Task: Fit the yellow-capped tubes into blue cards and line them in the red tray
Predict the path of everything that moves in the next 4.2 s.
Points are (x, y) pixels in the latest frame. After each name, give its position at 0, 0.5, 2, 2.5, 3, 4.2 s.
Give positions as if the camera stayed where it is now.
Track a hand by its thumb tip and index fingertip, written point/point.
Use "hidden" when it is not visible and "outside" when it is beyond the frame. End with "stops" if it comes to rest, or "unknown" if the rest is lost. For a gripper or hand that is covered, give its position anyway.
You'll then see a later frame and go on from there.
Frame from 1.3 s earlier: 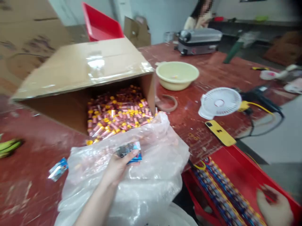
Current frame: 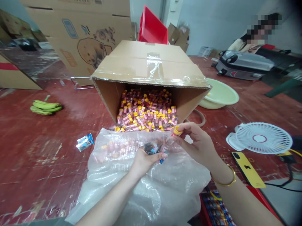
stack of blue cards: (154, 151) (156, 154) hidden hidden (166, 152) (156, 151)
yellow-capped tube: (173, 134) (168, 146) (261, 216) hidden hidden hidden
right hand: (174, 138)/(177, 133) (171, 143)/(173, 141) (268, 216)/(272, 214) unknown

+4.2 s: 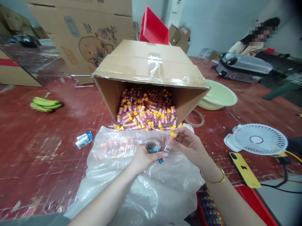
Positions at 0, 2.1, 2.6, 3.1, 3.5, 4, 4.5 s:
stack of blue cards: (154, 149) hidden hidden (162, 145) (151, 150) (154, 149) (154, 148)
yellow-capped tube: (170, 141) outside outside hidden hidden hidden hidden
yellow-capped tube: hidden hidden hidden hidden hidden (170, 136) (166, 150)
right hand: (172, 142)/(175, 136) outside outside (244, 192)/(248, 186) (158, 111)/(159, 112) (169, 141)/(175, 132) (157, 171)/(165, 143)

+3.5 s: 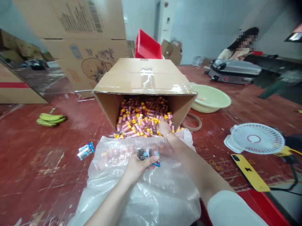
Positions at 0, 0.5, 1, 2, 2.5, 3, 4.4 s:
stack of blue cards: (149, 156) (152, 154) (152, 153) hidden hidden (168, 153) (151, 154)
yellow-capped tube: hidden (164, 140) (163, 154) (231, 186) outside hidden hidden
left hand: (159, 157)/(156, 153) (163, 159)/(159, 154) (163, 149)/(165, 148) unknown
right hand: (156, 117)/(157, 118) (164, 144)/(168, 136) (155, 175)/(162, 147) (242, 190)/(244, 187) outside outside (172, 137)/(170, 132)

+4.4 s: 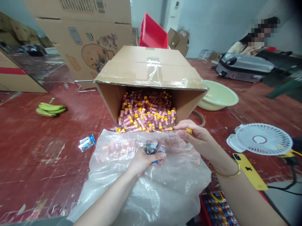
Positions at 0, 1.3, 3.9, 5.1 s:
stack of blue cards: (154, 151) (158, 151) (164, 152) (151, 151)
yellow-capped tube: (184, 131) (170, 151) hidden hidden
left hand: (166, 154)/(163, 149) (172, 151)/(170, 148) (175, 152)/(167, 151) (160, 147)/(160, 148)
right hand: (179, 134)/(176, 129) (164, 163)/(171, 145) (276, 223)/(277, 216) (169, 129)/(167, 124)

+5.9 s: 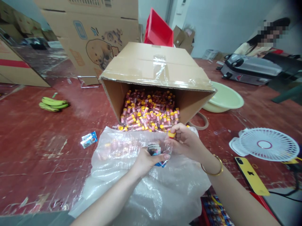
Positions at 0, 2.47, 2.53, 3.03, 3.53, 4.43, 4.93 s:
stack of blue cards: (156, 153) hidden hidden hidden (167, 160) (145, 151) (148, 146)
right hand: (167, 140)/(172, 136) outside unknown

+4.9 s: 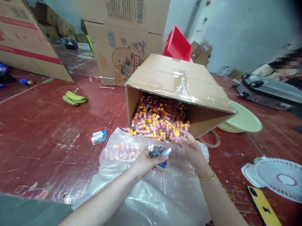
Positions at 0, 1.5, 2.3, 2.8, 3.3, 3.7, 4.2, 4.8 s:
stack of blue cards: (159, 155) (164, 159) (168, 157) (173, 160) (173, 157) (175, 157) (174, 160) (172, 161)
yellow-capped tube: (176, 135) (180, 150) (180, 163) (185, 165) (220, 208) outside hidden hidden
left hand: (169, 156)/(168, 157) (177, 166)/(171, 164) (183, 162)/(180, 159) (188, 164)/(183, 160) (184, 162)/(177, 156) (183, 159)/(181, 156) (187, 163)/(180, 162) (185, 164)/(179, 162)
right hand: (179, 138)/(178, 131) (185, 154)/(188, 147) (171, 174)/(182, 157) (174, 173)/(188, 158) unknown

